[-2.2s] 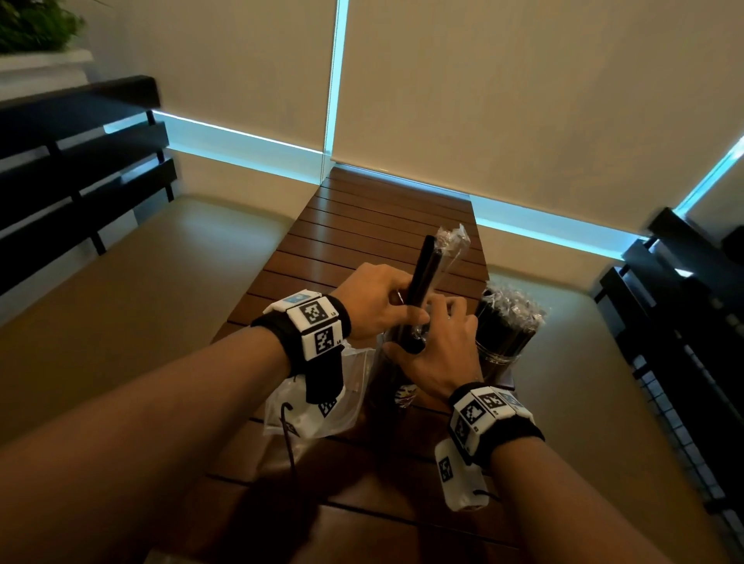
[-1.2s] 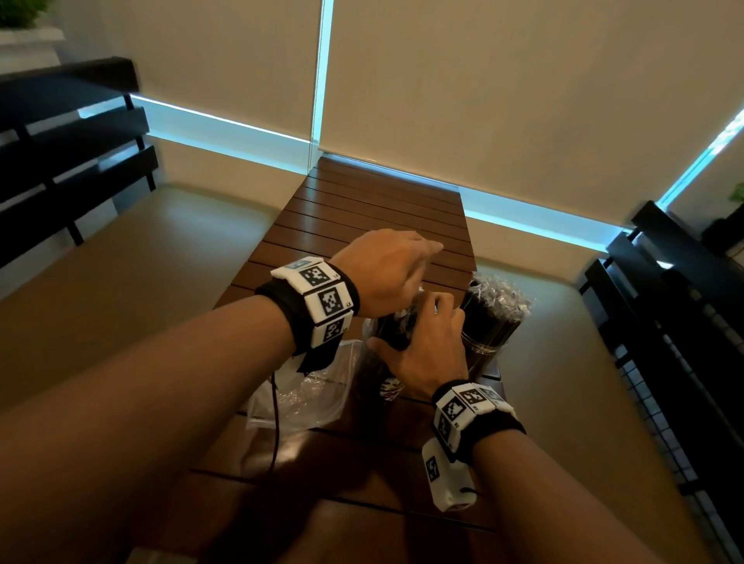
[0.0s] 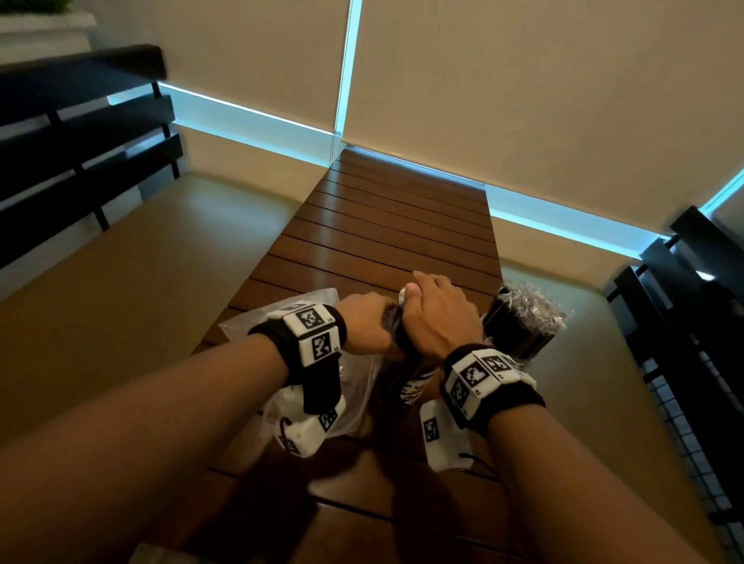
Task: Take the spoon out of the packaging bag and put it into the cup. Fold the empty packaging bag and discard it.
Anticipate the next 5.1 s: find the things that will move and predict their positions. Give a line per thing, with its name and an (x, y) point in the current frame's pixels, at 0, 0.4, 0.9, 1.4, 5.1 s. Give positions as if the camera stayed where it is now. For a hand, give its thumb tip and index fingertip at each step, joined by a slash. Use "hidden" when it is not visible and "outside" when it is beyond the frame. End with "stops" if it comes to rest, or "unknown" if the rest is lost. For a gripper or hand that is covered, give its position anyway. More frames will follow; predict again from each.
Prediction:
right hand: (412, 283)/(413, 272) (408, 291)/(413, 286) (403, 291)/(412, 287) unknown

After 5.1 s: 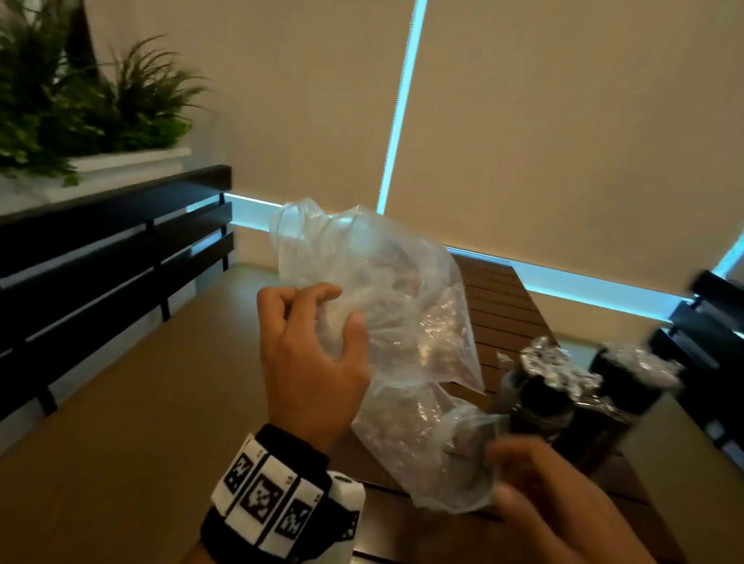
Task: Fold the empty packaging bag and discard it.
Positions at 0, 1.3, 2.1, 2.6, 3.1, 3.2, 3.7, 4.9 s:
crinkled clear plastic packaging bag: hidden (498, 288) (434, 430) (395, 412) (397, 432) (397, 432) (392, 444) (393, 450)

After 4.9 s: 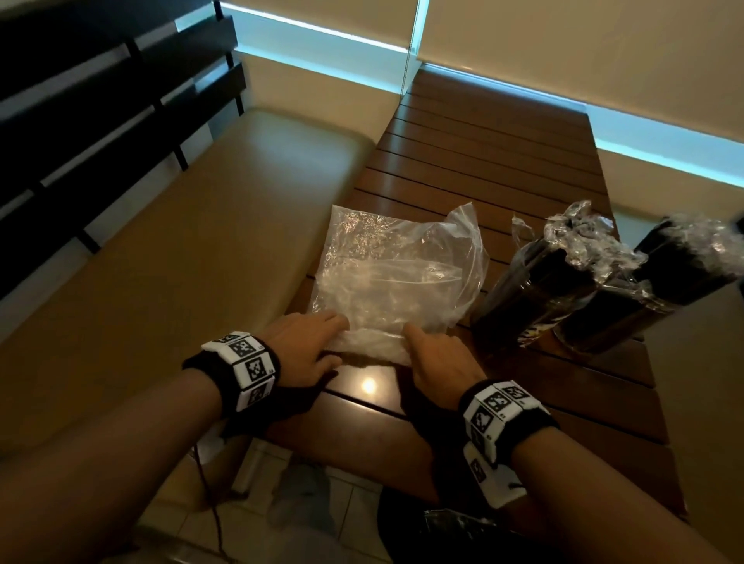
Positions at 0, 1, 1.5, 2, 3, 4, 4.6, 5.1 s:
clear plastic zip bag: (401, 256) (401, 256) (401, 256) (401, 256) (401, 256) (368, 270) (351, 260) (347, 180)
crinkled clear plastic packaging bag: (378, 312) (380, 327) (382, 334) (417, 288) (412, 267) (408, 316) stops
left hand: (339, 357)/(344, 336) (334, 330)/(347, 317) (360, 344)/(348, 337) (389, 307)/(382, 309) (383, 283)/(379, 270) (288, 287)/(293, 292) (295, 313)/(288, 261) (249, 196)/(246, 183)
right hand: (408, 355)/(406, 343) (406, 332)/(408, 329) (387, 352)/(400, 347) (433, 270)/(438, 281) (405, 283)/(418, 282) (409, 315)/(404, 300) (410, 283)/(416, 280) (430, 267)/(437, 271)

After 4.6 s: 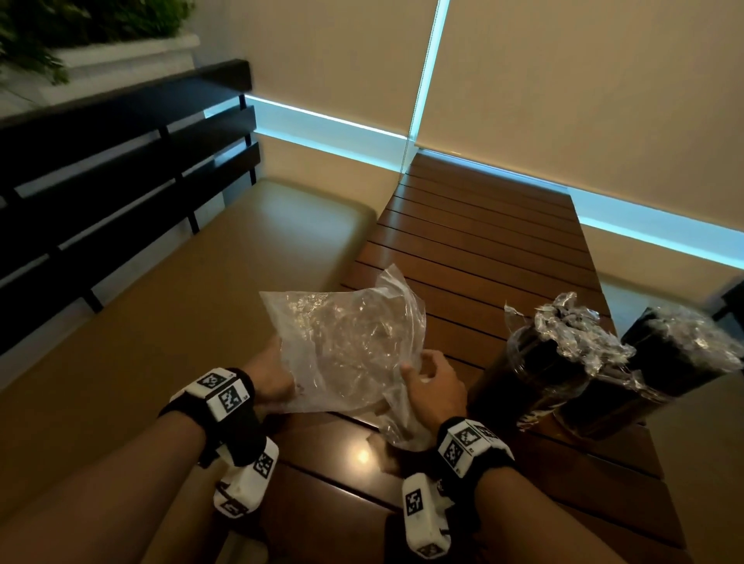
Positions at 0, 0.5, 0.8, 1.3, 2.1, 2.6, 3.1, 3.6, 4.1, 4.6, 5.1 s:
clear plastic zip bag: (351, 345) (351, 278) (414, 220) (390, 371) (391, 352) (378, 364) (363, 374) (348, 381) (355, 363) (361, 382) (373, 396)
left hand: (292, 391)/(288, 336) (258, 277)/(256, 266) (325, 244)/(335, 229) (320, 407)/(326, 411) (332, 402)/(332, 397) (318, 392)/(324, 393) (326, 422)/(339, 415) (335, 414)/(358, 403) (336, 428)/(361, 401) (309, 374)/(313, 374) (326, 409)/(331, 399)
right hand: (407, 361)/(414, 358) (427, 347)/(434, 352) (390, 314)/(419, 288) (418, 415)/(419, 414) (400, 428)/(400, 411) (415, 416)/(419, 419) (382, 395)/(396, 401) (428, 381)/(425, 380) (371, 434)/(375, 399) (416, 385)/(420, 387) (388, 435)/(399, 410)

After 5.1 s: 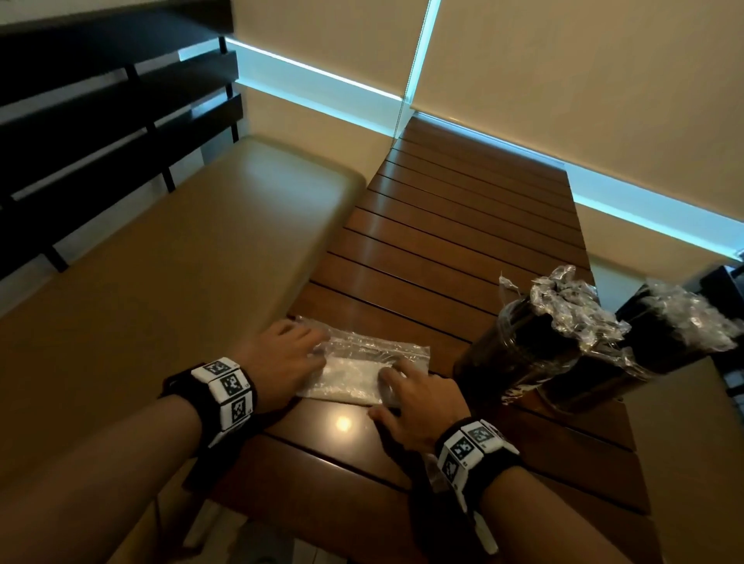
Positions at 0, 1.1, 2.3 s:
clear plastic zip bag: (358, 366) (346, 376) (370, 345)
left hand: (307, 379)/(313, 368) (313, 371)/(308, 356) (362, 312)/(371, 331)
right hand: (371, 405)/(383, 381) (388, 370)/(397, 366) (387, 338)/(398, 338)

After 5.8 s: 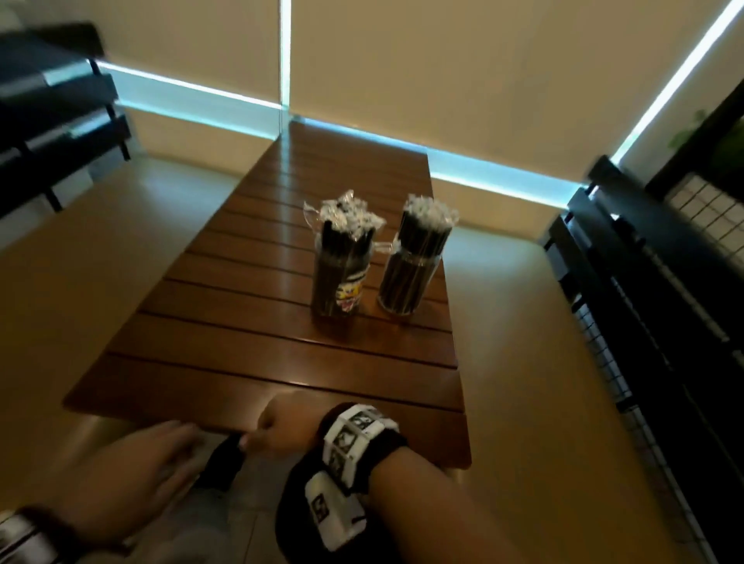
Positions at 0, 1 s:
plain clear cup of straws: (413, 265) (394, 252)
left hand: (207, 446)/(210, 432) (358, 263)/(331, 233)
right hand: (244, 438)/(272, 451) (375, 244)/(421, 234)

